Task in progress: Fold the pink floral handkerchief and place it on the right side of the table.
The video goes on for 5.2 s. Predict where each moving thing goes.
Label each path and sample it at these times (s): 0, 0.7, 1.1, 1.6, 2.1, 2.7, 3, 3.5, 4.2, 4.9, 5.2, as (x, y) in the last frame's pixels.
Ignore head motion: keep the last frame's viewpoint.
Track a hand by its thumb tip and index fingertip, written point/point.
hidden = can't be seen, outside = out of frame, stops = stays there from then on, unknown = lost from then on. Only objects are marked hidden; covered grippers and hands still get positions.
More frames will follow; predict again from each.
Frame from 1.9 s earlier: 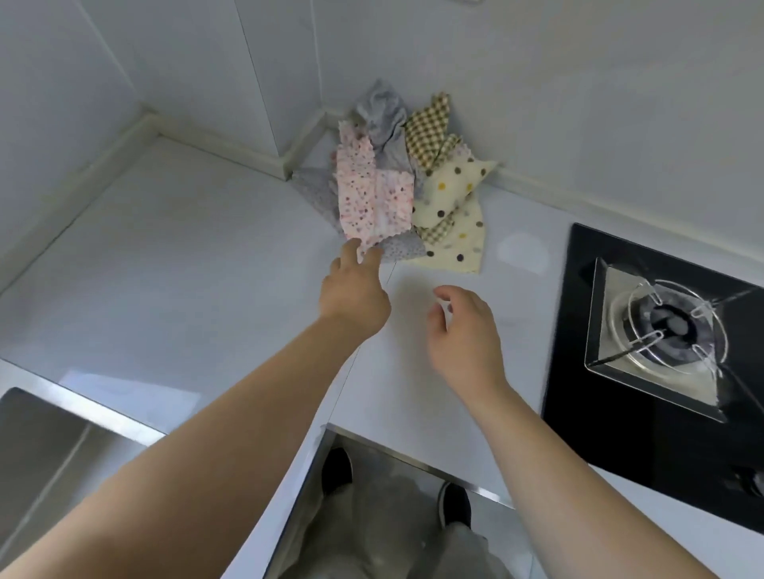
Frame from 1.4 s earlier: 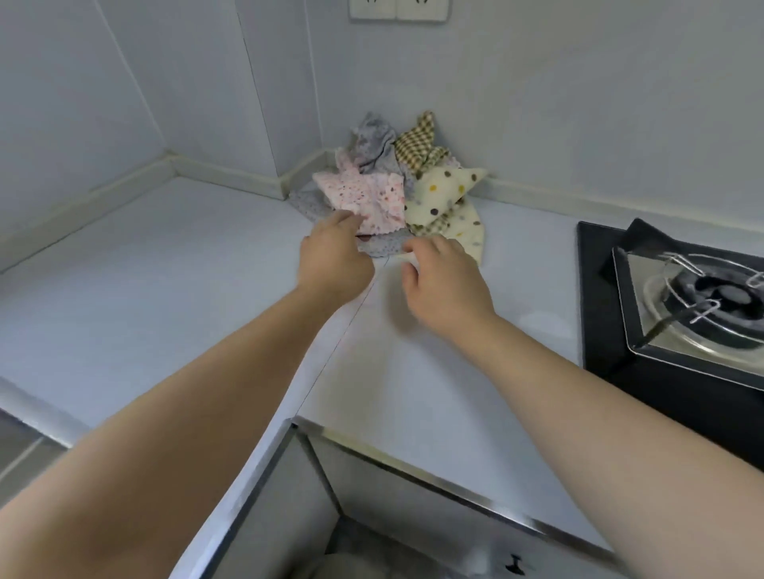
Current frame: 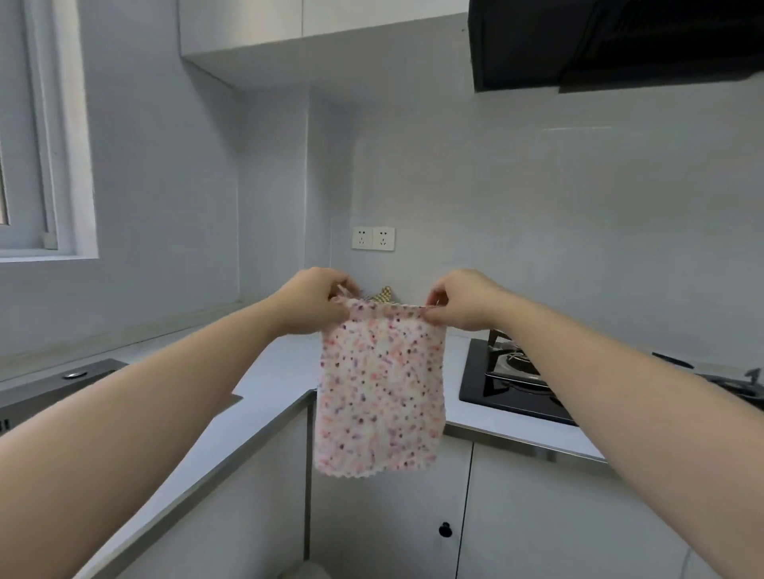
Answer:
pink floral handkerchief: (381, 388) (359, 459) (371, 463) (376, 342) (375, 379) (375, 385) (374, 382) (375, 379) (376, 375) (375, 352) (376, 352)
left hand: (348, 310)/(356, 300) (343, 363)/(344, 368) (328, 382)/(329, 388) (335, 345)/(337, 346) (339, 352)/(342, 354) (341, 363)/(342, 361) (339, 361)/(338, 348) (338, 353)/(336, 343) (339, 343)/(336, 350) (335, 322)/(335, 323) (332, 321)/(340, 320)
right hand: (423, 313)/(427, 316) (469, 385)/(469, 371) (423, 372)/(424, 362) (415, 345)/(411, 342) (411, 360)/(410, 365) (405, 366)/(406, 365) (405, 366)/(404, 355) (409, 362)/(407, 356) (410, 356)/(412, 352) (418, 334)/(415, 334) (417, 337)/(414, 332)

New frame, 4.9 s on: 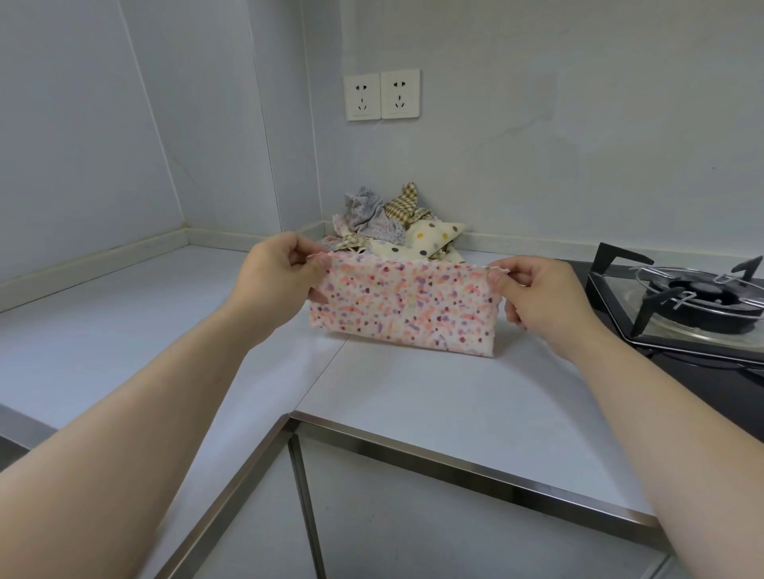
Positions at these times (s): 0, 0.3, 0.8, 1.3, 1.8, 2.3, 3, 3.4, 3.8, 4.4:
pink floral handkerchief: (405, 302) (406, 302) (406, 296) (414, 329) (416, 317) (414, 334) (412, 349) (423, 349) (411, 348) (410, 349)
left hand: (323, 260)/(323, 263) (316, 258)/(333, 257) (315, 251)/(330, 252) (325, 288)/(329, 287) (342, 327)/(341, 321) (347, 357)/(338, 346) (350, 386)/(331, 371) (409, 322)/(393, 324) (410, 351)/(397, 317) (407, 348)/(399, 316)
right hand: (492, 271)/(485, 271) (491, 277)/(485, 267) (494, 266)/(494, 265) (509, 293)/(501, 291) (484, 317)/(486, 313) (490, 351)/(491, 351) (498, 361)/(501, 361) (456, 320)/(472, 329) (426, 338)/(425, 312) (420, 341)/(409, 315)

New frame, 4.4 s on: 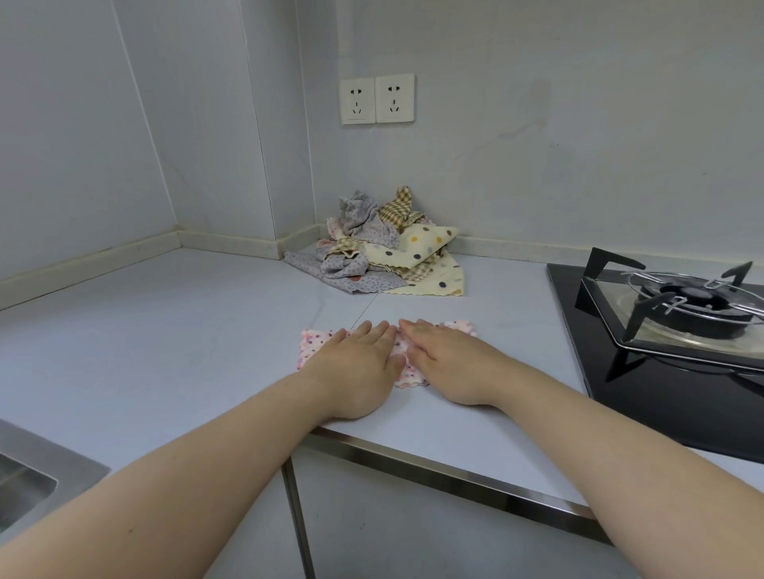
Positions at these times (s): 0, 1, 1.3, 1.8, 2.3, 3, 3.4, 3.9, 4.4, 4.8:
pink floral handkerchief: (402, 353) (408, 352) (409, 350) (425, 354) (420, 376) (435, 364) (395, 368) (389, 366) (379, 361) (378, 368)
left hand: (399, 353)/(392, 320) (420, 357)/(391, 315) (432, 370)/(400, 324) (449, 391)/(419, 329) (448, 352)/(436, 327) (420, 292)/(433, 345) (410, 301)/(401, 332) (356, 340)/(354, 317) (354, 339)/(353, 327) (345, 359)/(355, 346)
right hand: (413, 346)/(403, 319) (455, 321)/(472, 340) (454, 329)/(460, 331) (432, 294)/(437, 270) (430, 300)/(428, 268) (428, 302)/(427, 272) (435, 286)/(425, 268) (415, 340)/(417, 323) stops

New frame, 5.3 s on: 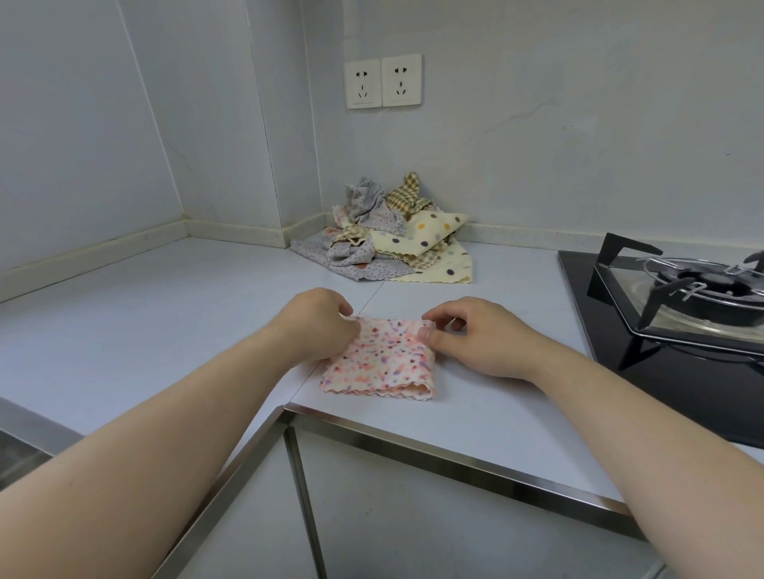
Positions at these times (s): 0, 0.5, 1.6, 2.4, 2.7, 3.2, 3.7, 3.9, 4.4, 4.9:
pink floral handkerchief: (382, 357) (379, 346) (385, 316) (439, 310) (441, 317) (426, 325) (420, 346) (448, 308) outside hidden
left hand: (352, 319)/(350, 309) (354, 284)/(360, 288) (347, 255)/(358, 252) (425, 305)/(424, 258) (425, 313)/(415, 255) (380, 280)/(399, 298) (377, 291)/(385, 324) (411, 244)/(419, 279) outside unknown
right hand: (420, 330)/(422, 318) (420, 329)/(427, 316) (427, 292)/(431, 304) (478, 254)/(473, 279) (484, 257)/(488, 300) (472, 261)/(467, 293) (459, 289)/(453, 309) (508, 257)/(491, 277) outside unknown

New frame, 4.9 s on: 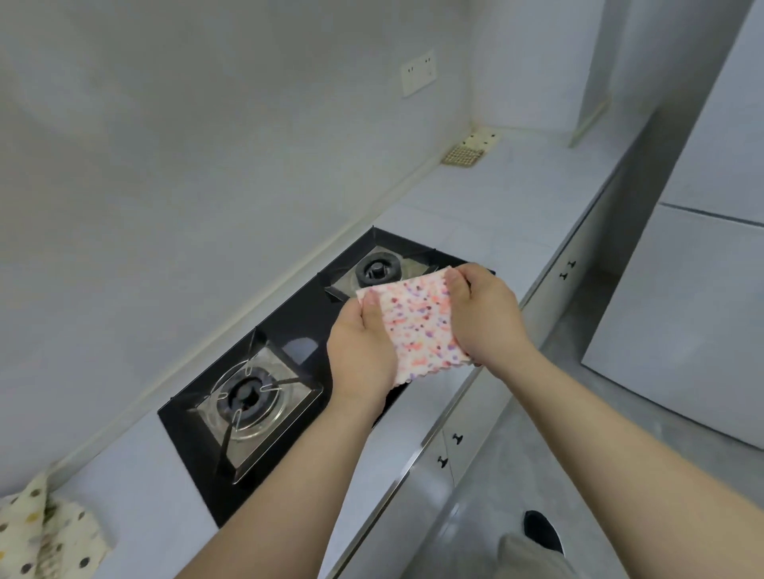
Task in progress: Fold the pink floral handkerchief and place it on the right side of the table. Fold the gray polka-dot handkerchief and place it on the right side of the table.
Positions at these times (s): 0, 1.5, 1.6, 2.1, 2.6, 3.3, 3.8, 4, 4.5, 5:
pink floral handkerchief: (417, 326) (496, 181) (489, 183) (460, 174) (446, 171) (446, 170) (446, 170) hidden hidden hidden
left hand: (367, 291)/(383, 306) (490, 181)/(483, 172) (484, 182)/(476, 175) (470, 179)/(461, 171) (450, 180)/(444, 171) (458, 175)/(457, 172) (438, 247)/(441, 240) (418, 318)/(420, 305) (283, 495)/(286, 472) outside
right hand: (458, 267)/(449, 285) (513, 169)/(502, 172) (501, 170)/(491, 174) (480, 175)/(473, 178) (464, 170)/(455, 171) (477, 167)/(468, 170) (439, 223)/(440, 232) (420, 282)/(425, 292) (286, 437)/(299, 450) (118, 545)/(130, 555)

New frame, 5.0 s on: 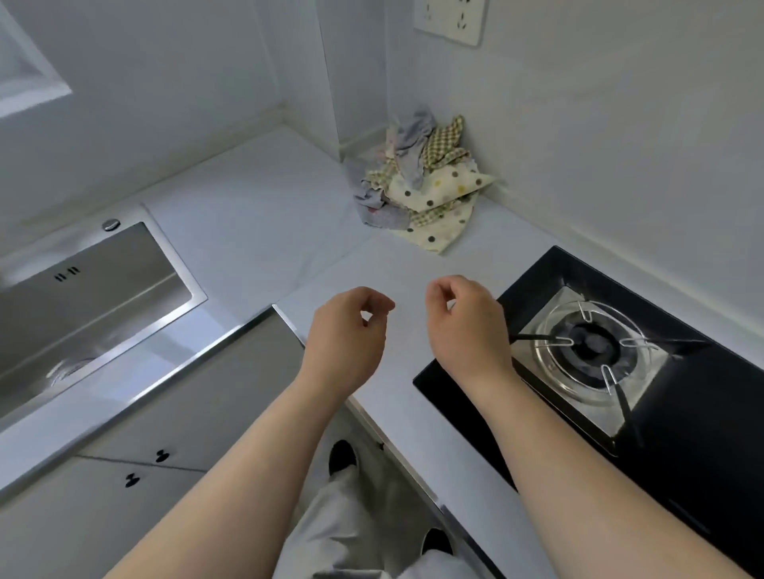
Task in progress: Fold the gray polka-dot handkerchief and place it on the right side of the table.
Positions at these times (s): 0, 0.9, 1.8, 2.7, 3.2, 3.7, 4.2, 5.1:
gray polka-dot handkerchief: (413, 142) (413, 142) (413, 142) (402, 152) (394, 186) (398, 171) (393, 197) (381, 197)
left hand: (375, 310)/(394, 306) (347, 217)/(358, 214) (329, 201)/(334, 193) (338, 194)/(334, 169) (333, 189)/(334, 189) (313, 169)/(318, 174) (298, 149)/(305, 157) (312, 167)/(317, 173)
right hand: (437, 281)/(429, 290) (386, 214)/(385, 212) (388, 213)/(400, 199) (358, 165)/(347, 123) (339, 173)/(339, 171) (374, 166)/(382, 176) (368, 149)/(374, 154) (374, 164)/(376, 163)

